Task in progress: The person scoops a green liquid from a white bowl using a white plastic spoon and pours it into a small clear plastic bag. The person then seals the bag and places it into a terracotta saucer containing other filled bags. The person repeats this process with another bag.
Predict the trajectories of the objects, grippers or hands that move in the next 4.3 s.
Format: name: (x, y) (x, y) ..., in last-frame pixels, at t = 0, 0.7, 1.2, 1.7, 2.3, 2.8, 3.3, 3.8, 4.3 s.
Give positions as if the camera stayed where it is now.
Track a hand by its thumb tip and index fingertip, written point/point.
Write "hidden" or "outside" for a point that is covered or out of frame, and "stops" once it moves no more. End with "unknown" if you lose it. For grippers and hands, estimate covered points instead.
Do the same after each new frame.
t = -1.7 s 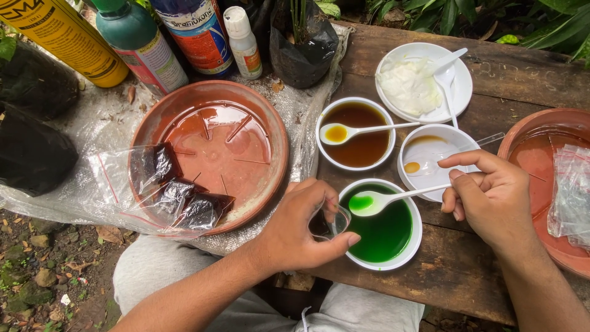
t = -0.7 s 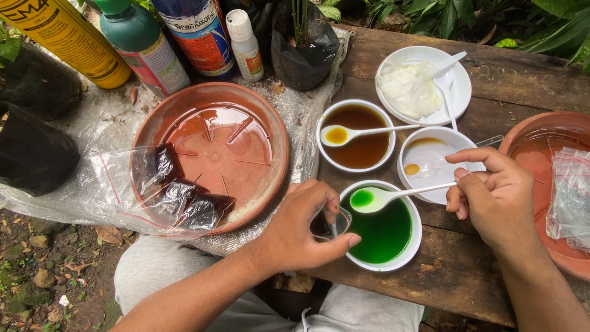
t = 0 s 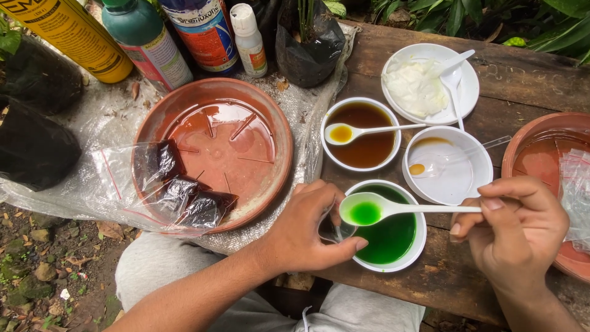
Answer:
white plastic spoon: (407, 207) (382, 230) (415, 202) (404, 206) (402, 195) (412, 196) (405, 209) (384, 214) (380, 225)
right hand: (486, 198)/(483, 193) (465, 233)/(467, 221) (493, 189)/(508, 169) (462, 184)/(455, 166) (462, 178)/(453, 162) (477, 178)/(478, 161) (483, 198)/(484, 192) (460, 214)/(461, 196) (459, 224)/(462, 197)

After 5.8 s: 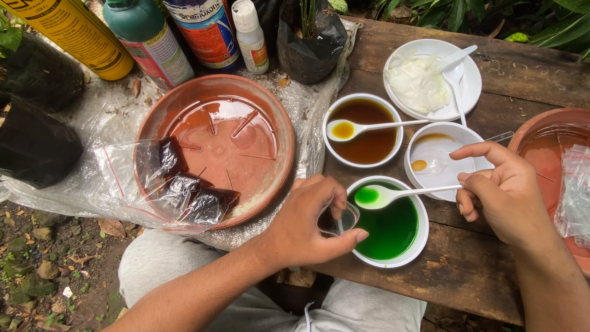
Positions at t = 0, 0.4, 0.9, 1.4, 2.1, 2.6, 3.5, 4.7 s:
white plastic spoon: (406, 193) (407, 190) (413, 190) (409, 199) (381, 221) (383, 238) (384, 239) (408, 185)
small clear zip bag with green liquid: (337, 219) (337, 219) (338, 219) (338, 221) (338, 234) (346, 250) (341, 232) (330, 209)
left hand: (361, 235)/(339, 213) (362, 235)/(339, 214) (362, 235)/(339, 215) (363, 235)/(339, 218) (367, 244)/(348, 225) (372, 261)/(357, 245) (368, 248)/(350, 232) (357, 223)/(337, 210)
right hand: (462, 178)/(453, 160) (466, 176)/(457, 158) (479, 174)/(474, 157) (480, 190)/(478, 176) (444, 222)/(439, 211) (437, 241)/(430, 233) (422, 248)/(411, 250) (435, 164)/(447, 174)

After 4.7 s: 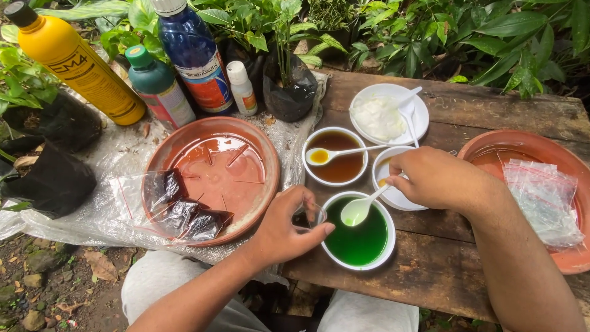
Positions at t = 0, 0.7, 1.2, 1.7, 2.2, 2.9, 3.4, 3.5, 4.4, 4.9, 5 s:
white plastic spoon: (372, 197) (368, 204) (374, 198) (375, 196) (378, 191) (343, 195) (330, 205) (332, 206) (389, 217) (390, 240) (384, 235)
small clear zip bag with green liquid: (308, 216) (309, 216) (307, 216) (307, 217) (308, 217) (309, 221) (307, 219) (306, 219) (235, 212) (228, 223) (217, 229)
left hand: (330, 225)/(313, 216) (330, 225)/(314, 215) (329, 224)/(313, 214) (329, 226)/(312, 215) (328, 226)/(313, 213) (330, 227)/(317, 213) (327, 226)/(309, 212) (327, 224)/(309, 212) (225, 196)/(234, 184) (237, 208)/(225, 185) (230, 207)/(227, 190)
right hand: (389, 179)/(400, 187) (381, 184)/(392, 192) (392, 177)/(409, 192) (395, 176)/(417, 190) (409, 174)/(419, 186) (376, 188)/(383, 187) (366, 198)/(376, 196) (369, 197)/(376, 193) (398, 199)/(419, 204) (391, 215)/(406, 217) (391, 201)/(405, 192)

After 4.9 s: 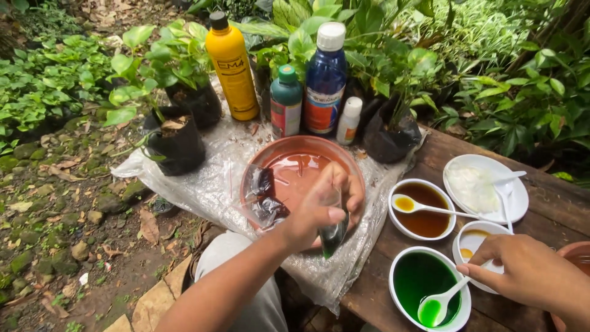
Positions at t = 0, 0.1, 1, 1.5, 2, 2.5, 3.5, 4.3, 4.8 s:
white plastic spoon: (452, 292) (447, 284) (424, 273) stops
small clear zip bag with green liquid: (333, 226) (330, 227) (354, 222) (361, 227) (360, 239) (358, 231) (266, 148) (265, 144) (278, 151)
left hand: (345, 216)/(336, 194) (351, 212)/(341, 198) (341, 195)/(345, 204) (345, 205)/(344, 213) (364, 223)/(358, 229) (355, 220)/(358, 218) (261, 131)/(264, 137) (254, 135)/(241, 119) (244, 129)/(230, 118)
right hand: (456, 267)/(470, 276) (461, 254)/(474, 250) (375, 216)/(361, 206) (388, 214)/(375, 222) (374, 225)/(369, 235) (376, 219)/(375, 226) (442, 197)/(438, 189) (471, 191)/(469, 183) (517, 185)/(512, 177)

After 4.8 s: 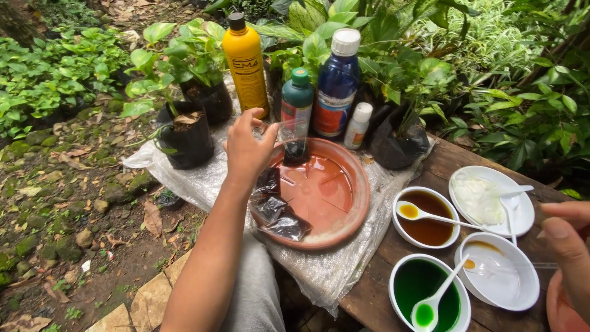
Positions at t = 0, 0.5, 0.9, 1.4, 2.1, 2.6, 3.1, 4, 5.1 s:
small empty clear zip bag: hidden hidden outside outside outside (439, 263) (413, 260) (406, 269) (442, 261)
left hand: (275, 126)/(263, 113) (337, 202)/(339, 184) (349, 213)/(348, 193) (364, 217)/(365, 196) (380, 219)/(384, 197) (417, 261)/(423, 239) (417, 251)/(417, 252) (417, 272)/(400, 265) (406, 248)/(404, 248)
right hand: (556, 219)/(550, 209) outside outside outside outside (459, 261)/(460, 237) (429, 267)/(431, 239) (437, 276)/(419, 272) (492, 275)/(484, 270)

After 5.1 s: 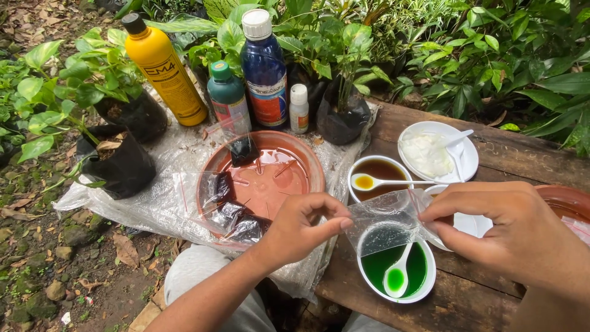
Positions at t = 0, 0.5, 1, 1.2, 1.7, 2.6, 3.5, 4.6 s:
small empty clear zip bag: (385, 224) (392, 227) (393, 227) (389, 222) (378, 212) stops
left hand: (349, 221)/(349, 221) (346, 223)/(347, 229) (345, 224)/(345, 230) (339, 214)/(339, 218) (344, 219)/(344, 227) (334, 202)/(334, 221) (330, 202)/(330, 210) (333, 206)/(335, 212)
right hand: (430, 226)/(422, 224) (447, 232)/(425, 231) (444, 234)/(416, 229) (433, 237)/(406, 222) (418, 224)/(391, 213) (420, 225)/(395, 190) (423, 230)/(395, 192) (421, 230)/(394, 192)

